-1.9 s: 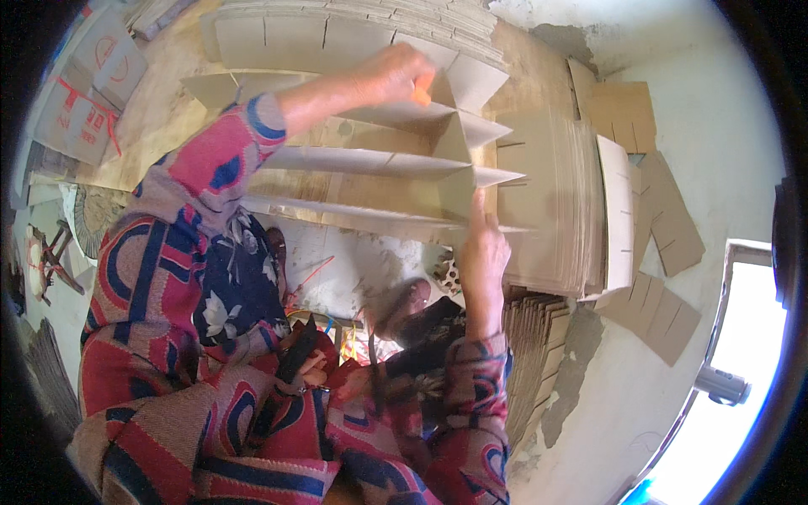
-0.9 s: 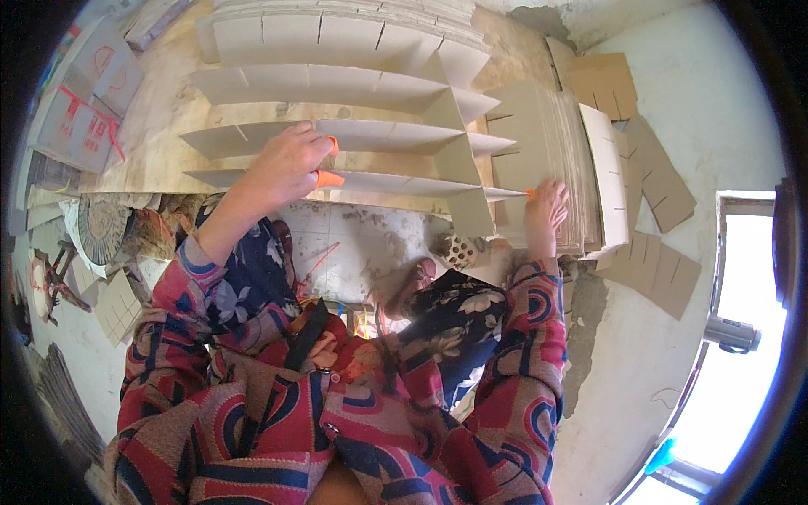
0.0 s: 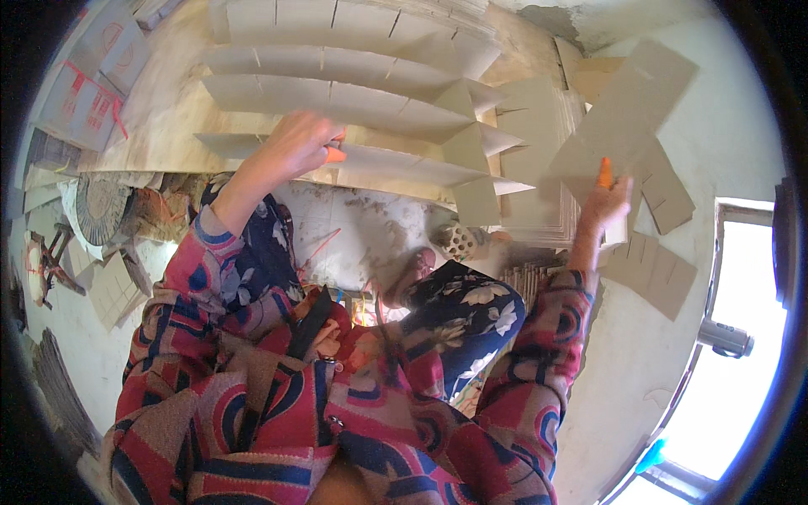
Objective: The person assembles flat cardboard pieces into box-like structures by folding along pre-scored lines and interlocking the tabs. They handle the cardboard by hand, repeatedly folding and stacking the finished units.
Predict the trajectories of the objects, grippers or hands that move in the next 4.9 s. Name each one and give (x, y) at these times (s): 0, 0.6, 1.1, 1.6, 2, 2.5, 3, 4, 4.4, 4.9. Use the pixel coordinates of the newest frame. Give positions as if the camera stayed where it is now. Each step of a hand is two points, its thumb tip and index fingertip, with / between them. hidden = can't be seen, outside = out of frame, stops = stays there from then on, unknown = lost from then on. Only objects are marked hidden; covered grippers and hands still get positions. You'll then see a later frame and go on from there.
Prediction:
cardboard divider grid: (366, 116) (339, 99) (334, 101) (336, 94) (346, 112) (355, 105) (371, 108) (368, 108) (339, 96) (328, 95)
short slotted cardboard strip: (621, 124) (446, 102) (432, 107) (432, 102) (425, 105) (403, 103) (405, 111) stops
short slotted cardboard strip: hidden hidden hidden hidden hidden hidden (533, 147) (578, 132) (393, 76) (365, 80)
left hand: (338, 153)/(328, 143) (359, 150)/(347, 147) (370, 154)/(356, 148) (375, 145)/(364, 134) (361, 96)/(354, 91) (363, 94)/(356, 91) (371, 50)/(374, 46) (331, 161)/(332, 130) (329, 149)/(324, 142) (329, 145)/(322, 145)
right hand: (599, 163)/(608, 172) (485, 149)/(511, 99) (473, 141)/(496, 92) (469, 144)/(494, 101) (467, 143)/(485, 97) (441, 146)/(451, 99) (440, 144)/(432, 123) (580, 171)/(595, 179) (462, 147)/(483, 109) (418, 139)/(434, 98)

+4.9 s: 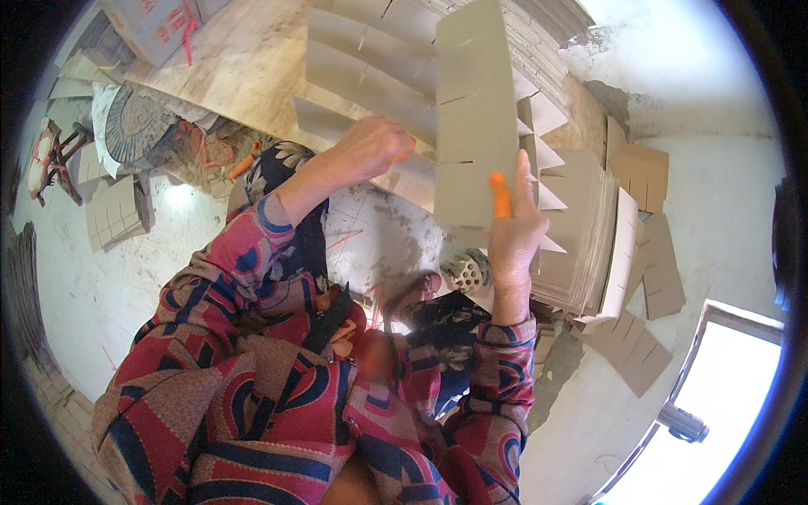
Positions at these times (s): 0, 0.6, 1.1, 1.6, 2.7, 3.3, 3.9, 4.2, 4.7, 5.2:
cardboard divider grid: (417, 107) (431, 117) (491, 148) (478, 145) (445, 97) (443, 95) (440, 91) (428, 85) (406, 89) (384, 94)
short slotted cardboard strip: (477, 116) (433, 122) (432, 131) (432, 131) hidden hidden hidden hidden hidden hidden
short slotted cardboard strip: hidden hidden (575, 212) (595, 219) (399, 71) (392, 68) (392, 65) (381, 72) (374, 83) (360, 102)
left hand: (403, 154)/(397, 152) (408, 152)/(405, 147) (383, 141)/(396, 113) (362, 129)/(370, 102) (361, 120)/(359, 114) (362, 119)/(361, 112) (364, 118)/(363, 109) (365, 117)/(365, 109) (365, 109)/(369, 104) (365, 124)/(379, 85)
right hand: (495, 182)/(520, 152) (442, 178)/(456, 140) (577, 249)/(593, 253) (592, 250)/(601, 263) (429, 123)/(449, 76) (415, 124)/(436, 76) (418, 120)/(433, 69) (414, 124)/(427, 72) (400, 119)/(412, 69) (445, 99)/(489, 81)

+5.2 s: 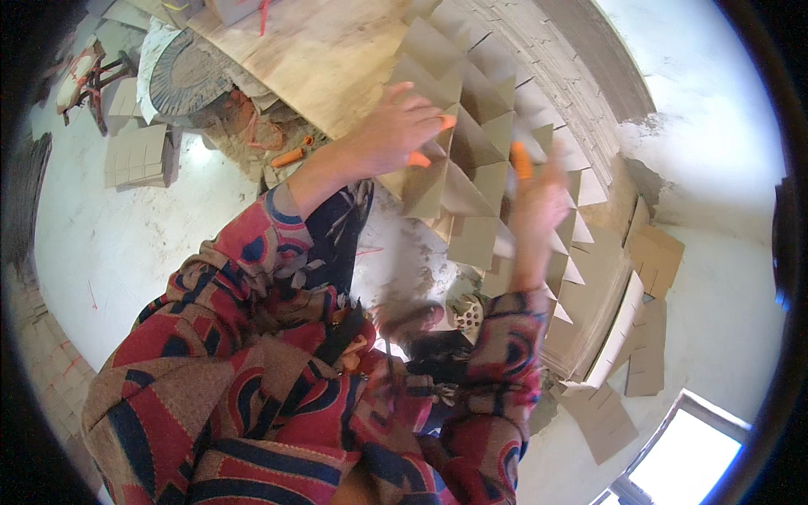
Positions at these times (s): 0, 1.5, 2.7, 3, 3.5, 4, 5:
cardboard divider grid: (486, 158) (292, 34) (318, 33) stops
short slotted cardboard strip: hidden (582, 295) (638, 256) (637, 233) (619, 230) (618, 222) (629, 214)
long slotted cardboard strip: hidden (525, 112) (532, 111) (537, 120) (518, 156) (499, 214) (523, 232)
long slotted cardboard strip: hidden hidden hidden hidden (555, 135) (555, 135) (526, 107)
left hand: (435, 161)/(464, 129) (304, 63)/(289, 55) (566, 140)/(572, 140) (555, 182)/(558, 183) (557, 222)/(564, 221) (560, 226)/(571, 204) (566, 147)/(568, 144)
right hand: (516, 161)/(558, 156) (568, 326)/(581, 328) (591, 297)/(606, 294) (593, 277)/(620, 277) (580, 276)/(611, 270) (561, 275)/(576, 271) (571, 270)/(590, 267)

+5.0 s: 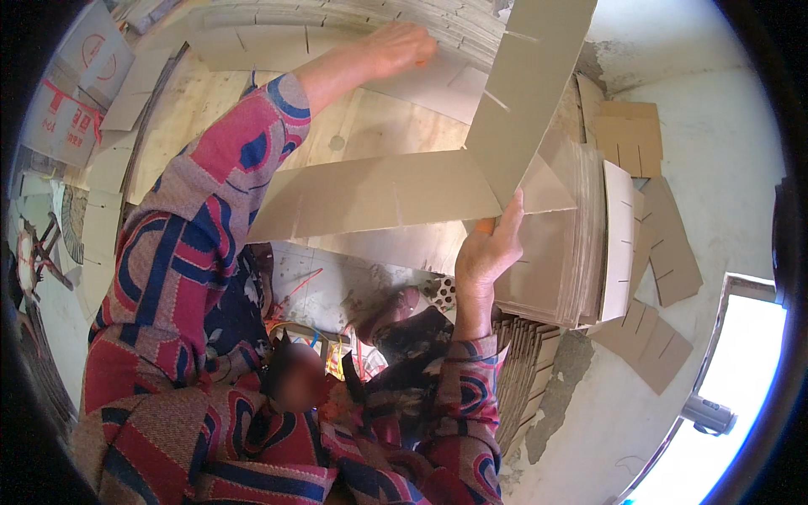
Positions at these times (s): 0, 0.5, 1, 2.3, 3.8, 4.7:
short slotted cardboard strip: (530, 88) (525, 94) (526, 99) (489, 130) (479, 165) (479, 207)
long slotted cardboard strip: (398, 192) (399, 195) (392, 202) (362, 208) (354, 241) (348, 225)
long slotted cardboard strip: (341, 53) (344, 56) (338, 66) (367, 146) (359, 183) (314, 151)
long slotted cardboard strip: hidden hidden (338, 39) (338, 39) (337, 95) (301, 106)
left hand: (416, 62)/(417, 57) (408, 65)/(409, 61) (423, 90)/(416, 90) (417, 52)/(424, 32) (434, 90)/(431, 87) (314, 164)/(316, 145)
right hand: (489, 202)/(515, 184) (490, 207)/(516, 186) (488, 216)/(525, 183) (475, 236)/(499, 193) (475, 274)/(495, 227) (538, 250)/(561, 239)

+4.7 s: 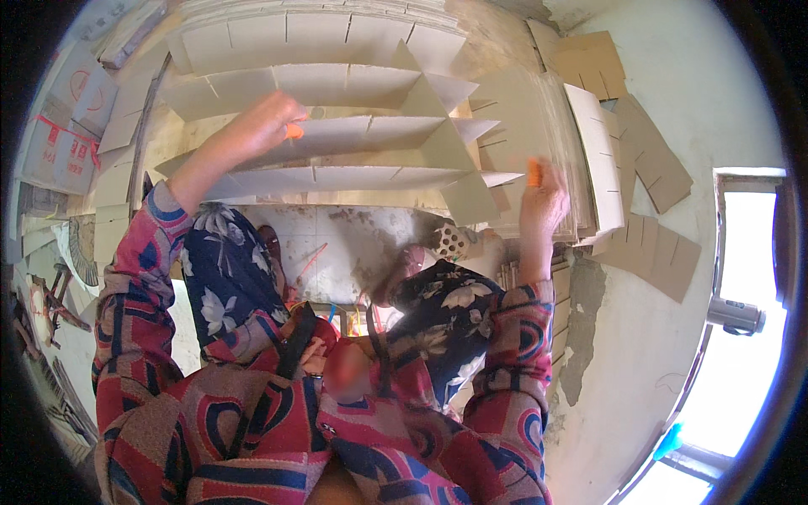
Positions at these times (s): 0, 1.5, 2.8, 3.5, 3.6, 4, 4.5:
long slotted cardboard strip: (341, 179) (327, 178) (322, 169) (329, 174) (323, 174) (310, 172) (310, 174)
short slotted cardboard strip: (520, 139) (428, 103) (386, 125) (381, 135) stops
short slotted cardboard strip: hidden hidden (503, 148) (526, 145) (533, 133) (419, 89) (323, 113)
left hand: (302, 132)/(300, 116) (325, 171)/(320, 163) (329, 161)/(319, 159) (298, 174)/(293, 144) (292, 176)/(287, 145) (289, 172)/(282, 159) (296, 170)/(287, 161)
right hand: (521, 172)/(539, 158) (479, 151)/(490, 113) (419, 151)/(414, 133) (539, 178)/(561, 175) (555, 172)/(574, 175) (466, 135)/(499, 83) (364, 143)/(369, 76)

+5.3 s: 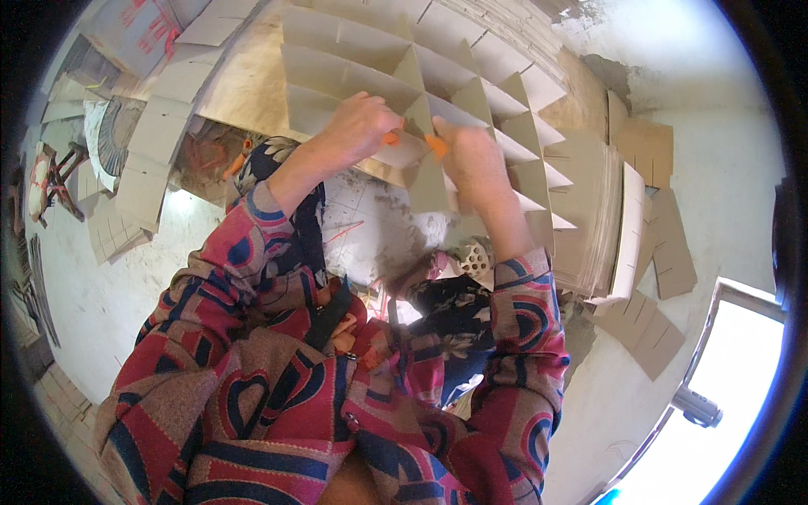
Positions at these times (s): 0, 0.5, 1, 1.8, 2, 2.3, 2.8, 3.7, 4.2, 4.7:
long slotted cardboard strip: (398, 151) (426, 160) (422, 159) (389, 144) (375, 142) (362, 140) hidden hidden hidden hidden
short slotted cardboard strip: hidden (575, 197) (579, 191) (612, 101) (453, 61) (395, 57) (379, 65) (343, 71) hidden hidden
cardboard divider grid: hidden hidden hidden hidden (394, 100) (470, 87) (457, 85) (407, 81) (413, 104) (182, 92)
left hand: (395, 140)/(393, 129) (379, 140)/(388, 111) (358, 129)/(360, 100) (341, 117)/(343, 96) (341, 119)/(342, 105) (346, 115)/(345, 106) (349, 115)/(348, 106) (350, 116)/(359, 76) (366, 86)/(366, 77) (171, 90)/(163, 88)
right hand: (444, 143)/(447, 127) (571, 242)/(593, 245) (582, 233)/(593, 243) (595, 176)/(628, 165) (487, 145)/(527, 97) (433, 120)/(456, 67) (420, 114)/(432, 62) (429, 99)/(463, 69) (462, 146)/(462, 112) (567, 202)/(579, 192)

